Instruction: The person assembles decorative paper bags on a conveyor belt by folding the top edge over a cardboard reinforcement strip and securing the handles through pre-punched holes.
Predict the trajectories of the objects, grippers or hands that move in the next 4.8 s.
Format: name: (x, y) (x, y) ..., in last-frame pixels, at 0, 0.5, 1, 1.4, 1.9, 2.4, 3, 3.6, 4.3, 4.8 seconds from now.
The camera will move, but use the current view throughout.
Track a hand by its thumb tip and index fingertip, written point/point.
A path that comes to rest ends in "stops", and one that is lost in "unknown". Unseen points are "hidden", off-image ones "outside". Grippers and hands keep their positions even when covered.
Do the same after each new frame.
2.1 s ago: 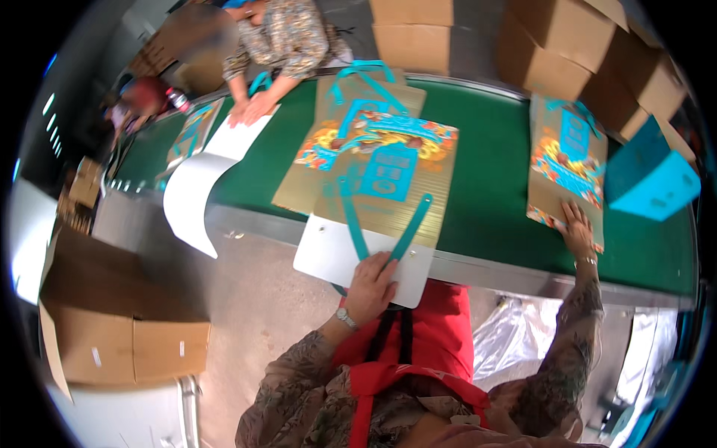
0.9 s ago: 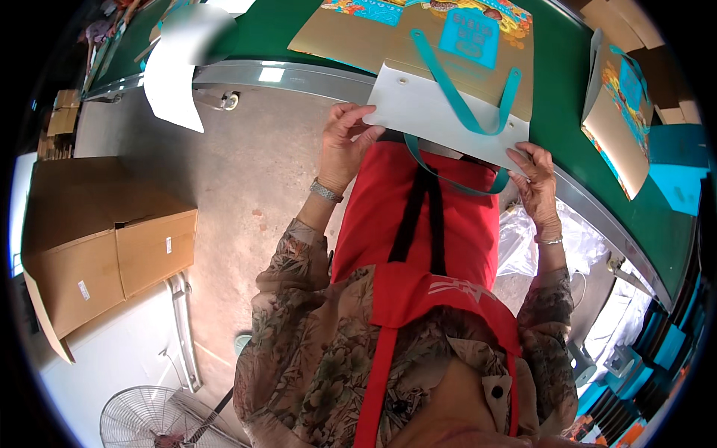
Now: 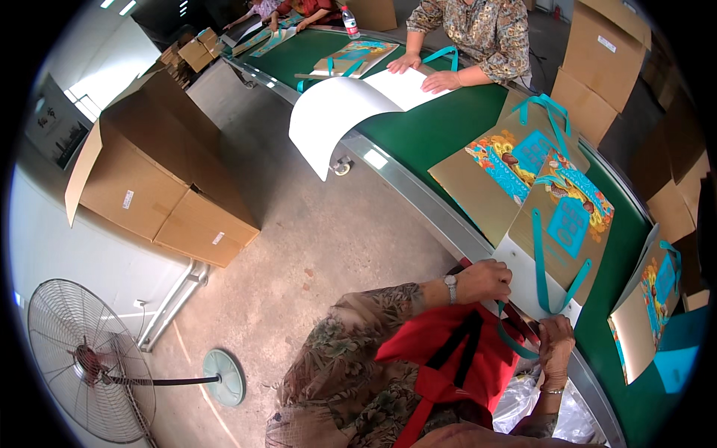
gold paper bag with teal handles: (555, 233) (559, 240) (558, 244) (556, 257) (553, 265) (556, 263) (559, 256) (561, 253) (563, 276) (564, 272)
left hand: (501, 301)/(503, 293) (510, 295)/(507, 291) (509, 337)/(525, 313) (501, 342)/(522, 306) (496, 341)/(523, 306) (526, 334)/(543, 311) (521, 321)/(541, 309) (521, 319)/(537, 308) (503, 299)/(499, 297) (521, 257)/(506, 263)
right hand: (542, 328)/(545, 325) (540, 324)/(546, 327) (542, 315)/(551, 322) (536, 314)/(547, 326) (548, 316)/(583, 302) (559, 313)/(588, 302) (547, 330)/(551, 325) (549, 336)/(553, 328) (566, 357)/(567, 353) (579, 314)/(581, 315)

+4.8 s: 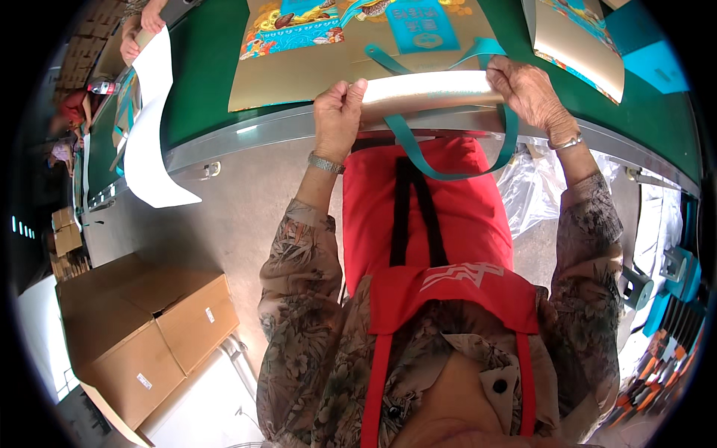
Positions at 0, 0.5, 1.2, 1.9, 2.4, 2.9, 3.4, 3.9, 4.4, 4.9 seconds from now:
gold paper bag with teal handles: (426, 50) (435, 67) (440, 67) (450, 69) (445, 59) (444, 56) (454, 65) outside outside (460, 3)
left hand: (363, 82)/(358, 102) (372, 109)/(360, 126) (376, 101)/(358, 120) (431, 131)/(407, 91) (423, 132)/(407, 87) (412, 133)/(410, 92) (392, 130)/(401, 99) outside unknown
right hand: (491, 73)/(496, 73) (493, 102)/(496, 99) (468, 112)/(469, 73) (436, 158)/(435, 104) (465, 150)/(475, 101) (458, 124)/(465, 102) unknown

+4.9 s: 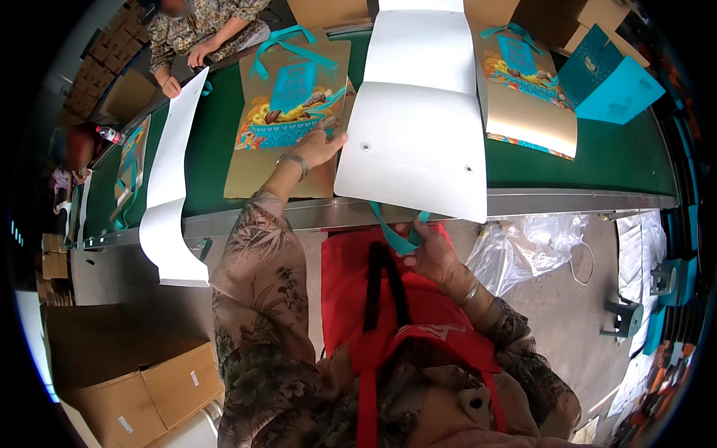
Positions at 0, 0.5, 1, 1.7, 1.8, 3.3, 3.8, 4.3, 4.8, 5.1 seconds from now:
gold paper bag with teal handles: (417, 101) (421, 155) (424, 172) (422, 168) (423, 170) (419, 132) (422, 183) (424, 179) (423, 181) (422, 170)
left hand: (352, 136)/(323, 121) (366, 184)/(354, 163) (381, 225)/(383, 215) (391, 226)/(385, 207) (402, 236)/(401, 210) (376, 229)/(387, 211) (369, 256)/(367, 247) (373, 199)/(360, 209) (375, 203)/(354, 199) (396, 221)/(395, 189)
right hand: (420, 216)/(403, 225) (444, 231)/(443, 210) (443, 229)/(446, 213) (443, 207)/(457, 194) (443, 207)/(457, 195) (494, 215)/(484, 195) (493, 256)/(491, 246) (487, 204)/(483, 209) (480, 201)/(484, 182) (424, 256)/(427, 204)

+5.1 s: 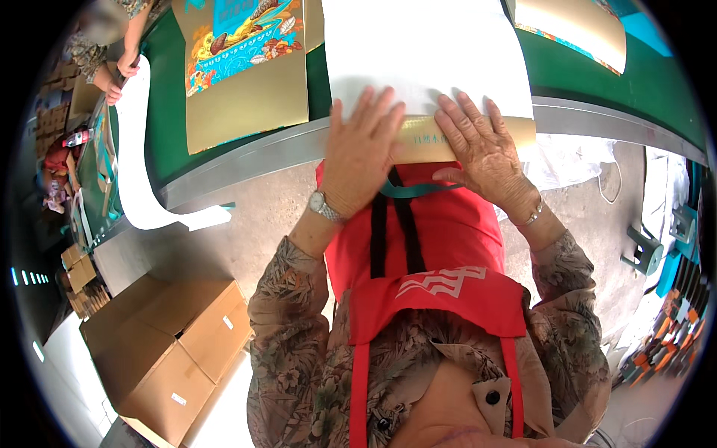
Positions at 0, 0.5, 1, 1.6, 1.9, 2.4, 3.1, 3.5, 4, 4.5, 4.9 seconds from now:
gold paper bag with teal handles: (426, 67) (425, 42) (458, 151) (505, 23) (447, 10) (442, 33) (432, 19) outside hidden outside outside
gold paper bag with teal handles: (244, 56) (244, 56) (244, 56) (244, 56) (244, 56) (244, 56) (244, 56) (244, 56) (244, 56) (244, 56) (252, 43)
left hand: (398, 138)/(389, 97) (406, 164)/(417, 129) (355, 112)/(351, 62) (411, 122)/(398, 120) (400, 121)/(388, 127) (401, 136)/(385, 151) (414, 147)/(412, 119) (378, 126)/(354, 91) (377, 122)/(370, 104) (382, 123)/(374, 103) (225, 97)/(186, 113)
right hand: (439, 179)/(438, 112) (464, 158)/(450, 127) (607, 300)/(617, 268) unknown

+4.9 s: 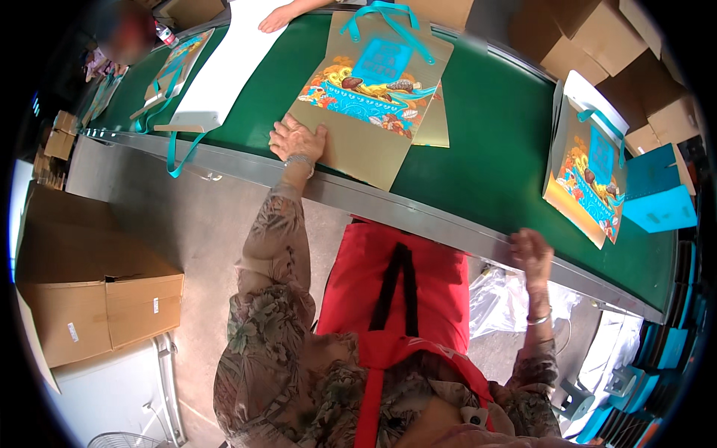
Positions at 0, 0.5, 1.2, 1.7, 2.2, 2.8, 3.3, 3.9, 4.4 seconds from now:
gold paper bag with teal handles: (367, 101) (382, 97) (454, 102) (447, 162) (444, 164) (453, 109) (451, 179) (453, 154) (454, 192)
left hand: (322, 123)/(285, 108) (323, 130)/(299, 115) (461, 203)/(478, 166) (431, 259)/(437, 214) unknown
right hand: (524, 234)/(521, 233) (424, 186)/(438, 168) (502, 169)/(503, 144) (493, 195)/(511, 178) (495, 141)/(501, 149) (526, 209)/(531, 194) (508, 277)/(518, 270) (482, 259)/(483, 253) (477, 262)/(475, 254)

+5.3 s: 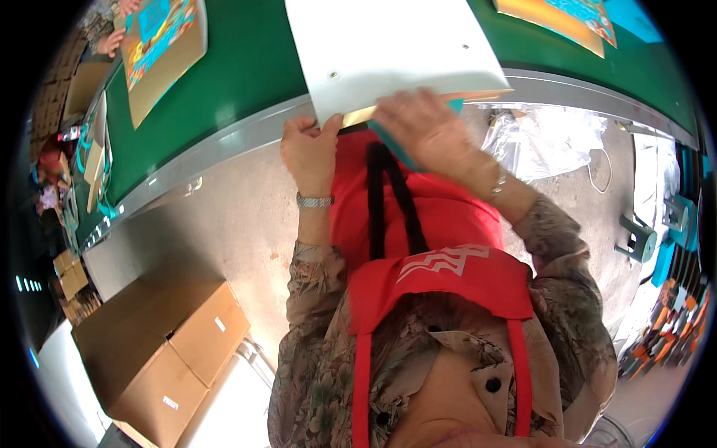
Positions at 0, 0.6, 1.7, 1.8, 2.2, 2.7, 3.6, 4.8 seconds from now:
gold paper bag with teal handles: (392, 47) (393, 42) (373, 37) (375, 41) (383, 48) (380, 45) (360, 41) outside
left hand: (340, 117)/(314, 124) (352, 122)/(340, 105) (324, 121)/(315, 130) (314, 95)/(303, 112) (329, 84)/(306, 107) (343, 89)/(304, 80) (365, 183)/(375, 148) (257, 40)/(277, 45)
right hand: (392, 134)/(380, 111) (439, 135)/(441, 70) (506, 104)/(505, 94) (499, 83)/(498, 83) (470, 56)/(478, 67) (405, 125)/(397, 69) (516, 88)/(508, 52) (453, 21)/(462, 34)

